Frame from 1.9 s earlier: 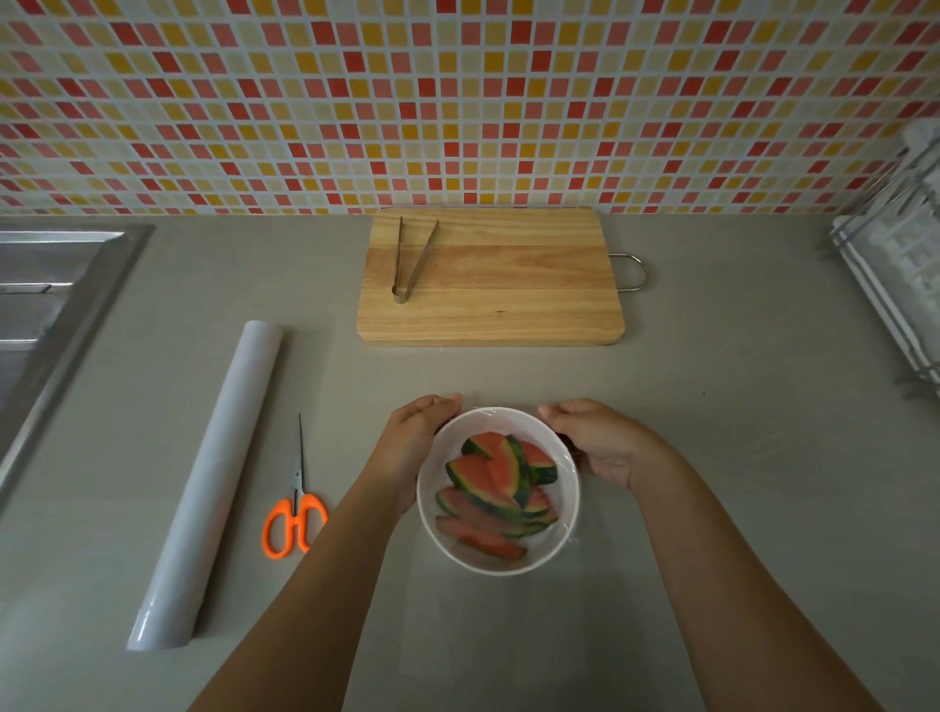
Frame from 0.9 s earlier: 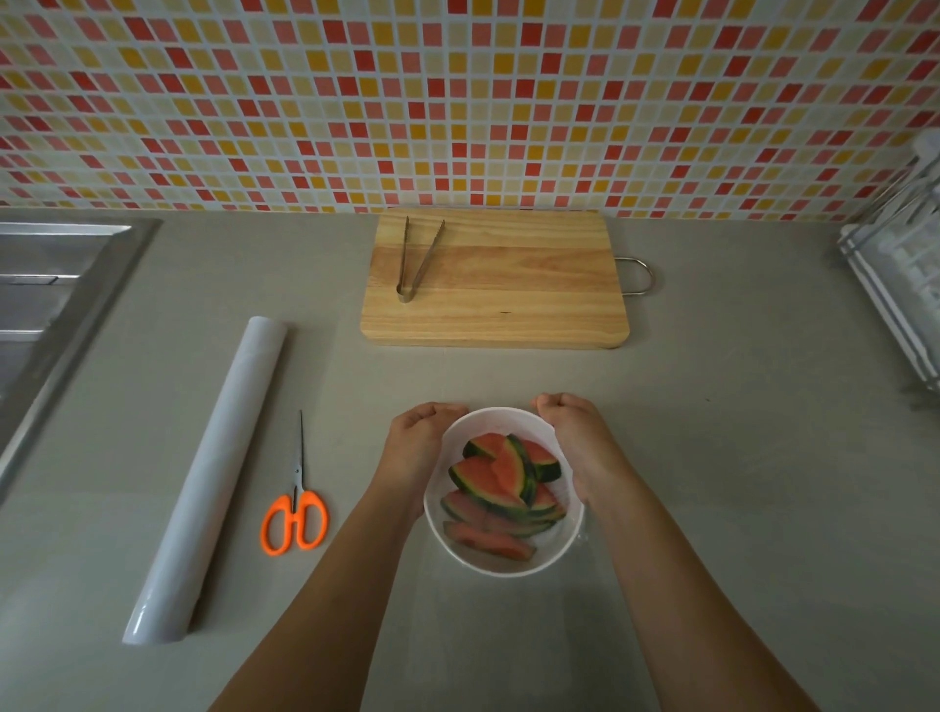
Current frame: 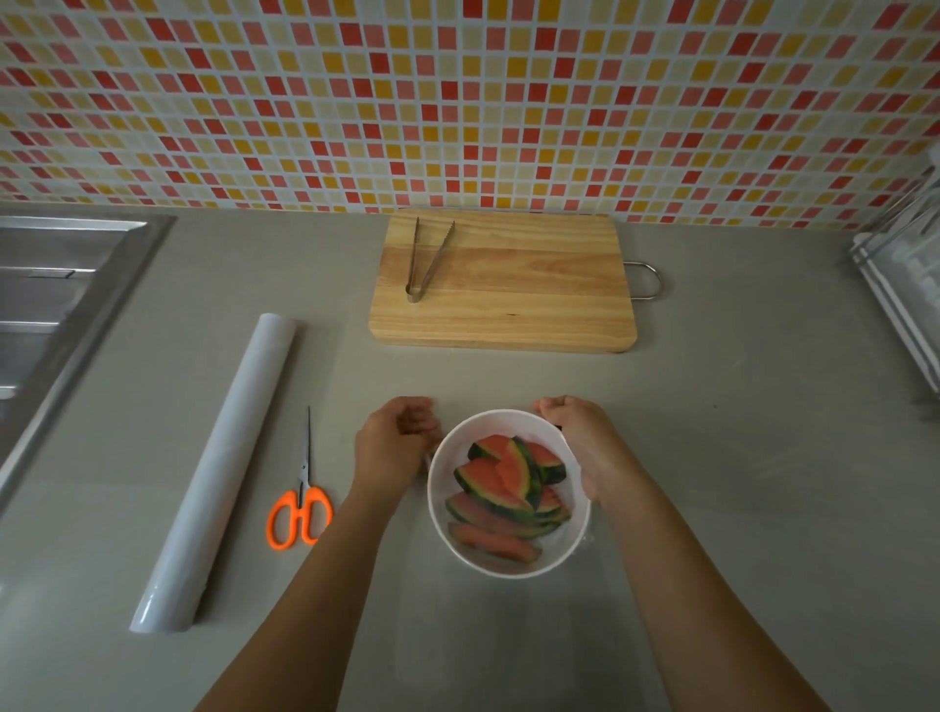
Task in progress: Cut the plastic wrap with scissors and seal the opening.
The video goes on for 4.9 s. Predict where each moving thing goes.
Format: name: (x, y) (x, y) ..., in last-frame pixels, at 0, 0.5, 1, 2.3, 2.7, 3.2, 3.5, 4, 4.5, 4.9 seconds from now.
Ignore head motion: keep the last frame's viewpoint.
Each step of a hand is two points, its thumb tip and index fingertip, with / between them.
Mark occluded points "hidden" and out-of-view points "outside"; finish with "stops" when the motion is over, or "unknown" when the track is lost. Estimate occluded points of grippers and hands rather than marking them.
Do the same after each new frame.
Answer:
left hand: (420, 429)/(425, 405) (430, 440)/(468, 424) (420, 442)/(473, 420) (468, 403)/(467, 429) (481, 388)/(477, 435) (482, 377)/(480, 409) (492, 386)/(487, 418) (486, 372)/(485, 398) (477, 381)/(481, 405) (471, 388)/(476, 360)
right hand: (533, 406)/(526, 414) (537, 405)/(529, 415) (536, 404)/(522, 395) (555, 415)/(544, 444) (549, 388)/(550, 442) (543, 397)/(520, 415) (533, 394)/(519, 424) (546, 380)/(525, 395) (542, 392)/(529, 402) (561, 409)/(570, 362)

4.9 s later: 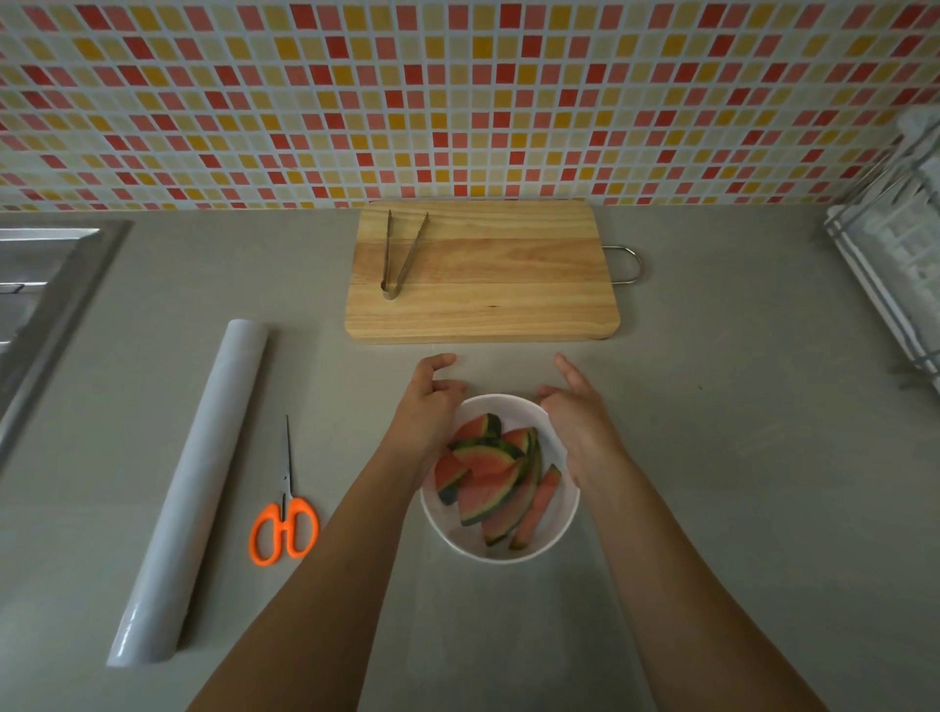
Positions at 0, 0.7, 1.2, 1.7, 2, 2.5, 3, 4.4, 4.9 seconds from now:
left hand: (455, 385)/(458, 355) (374, 406)/(401, 383) (415, 417)/(464, 408) (411, 383)/(449, 374) (441, 380)/(489, 394) (437, 379)/(470, 385) (405, 394)/(472, 405) (412, 404)/(471, 402) (420, 405)/(441, 378)
right hand: (547, 400)/(554, 352) (631, 398)/(610, 368) (596, 408)/(523, 406) (596, 385)/(543, 367) (554, 369)/(489, 396) (617, 366)/(555, 369) (617, 395)/(600, 369) (612, 430)/(549, 403) (622, 474)/(615, 437)

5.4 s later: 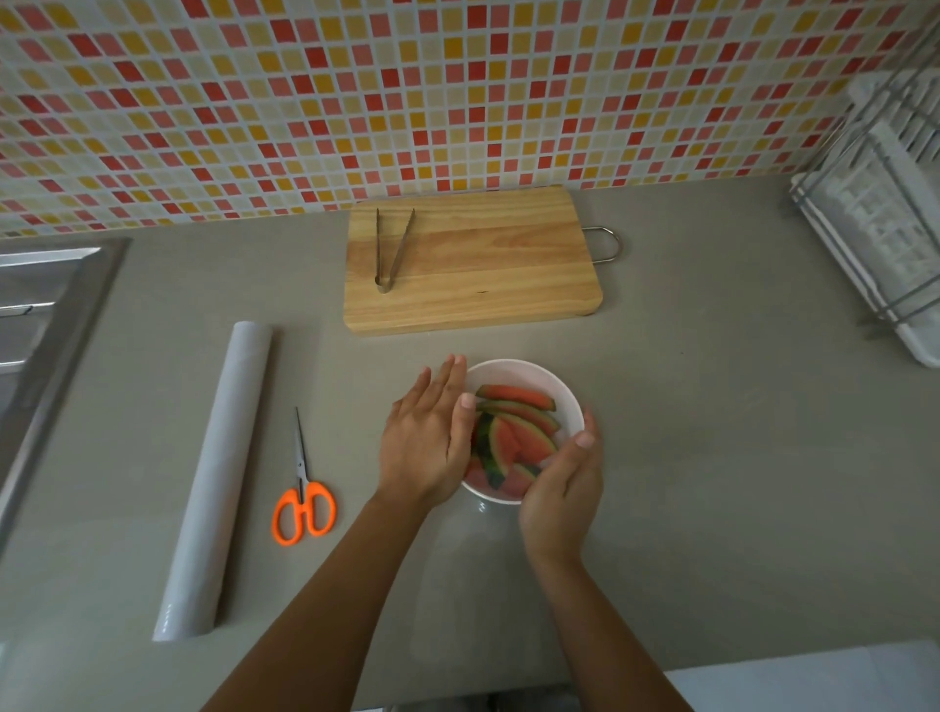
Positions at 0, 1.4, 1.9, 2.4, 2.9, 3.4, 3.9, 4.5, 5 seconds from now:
white bowl of watermelon slices: (511, 432) (496, 424) (497, 424) (488, 420) (489, 414) (475, 420) (472, 422) (474, 375) (465, 408)
clear plastic wrap sheet: (511, 427) (496, 420) (497, 419) (488, 414) (489, 408) (475, 414) (472, 415) (474, 368) (464, 400)
left hand: (461, 396)/(458, 355) (409, 396)/(463, 388) (422, 431)/(466, 425) (402, 396)/(446, 390) (403, 385)/(445, 381) (388, 386)/(435, 390) (391, 409)/(432, 433) (397, 354)/(431, 397) (377, 159)/(391, 229)
right hand: (588, 435)/(583, 406) (581, 377)/(538, 402) (557, 348)/(518, 374) (552, 358)/(515, 386) (565, 367)/(522, 386) (559, 373)/(537, 385) (498, 483)/(511, 393) (497, 433)/(511, 355) (518, 210)/(539, 149)

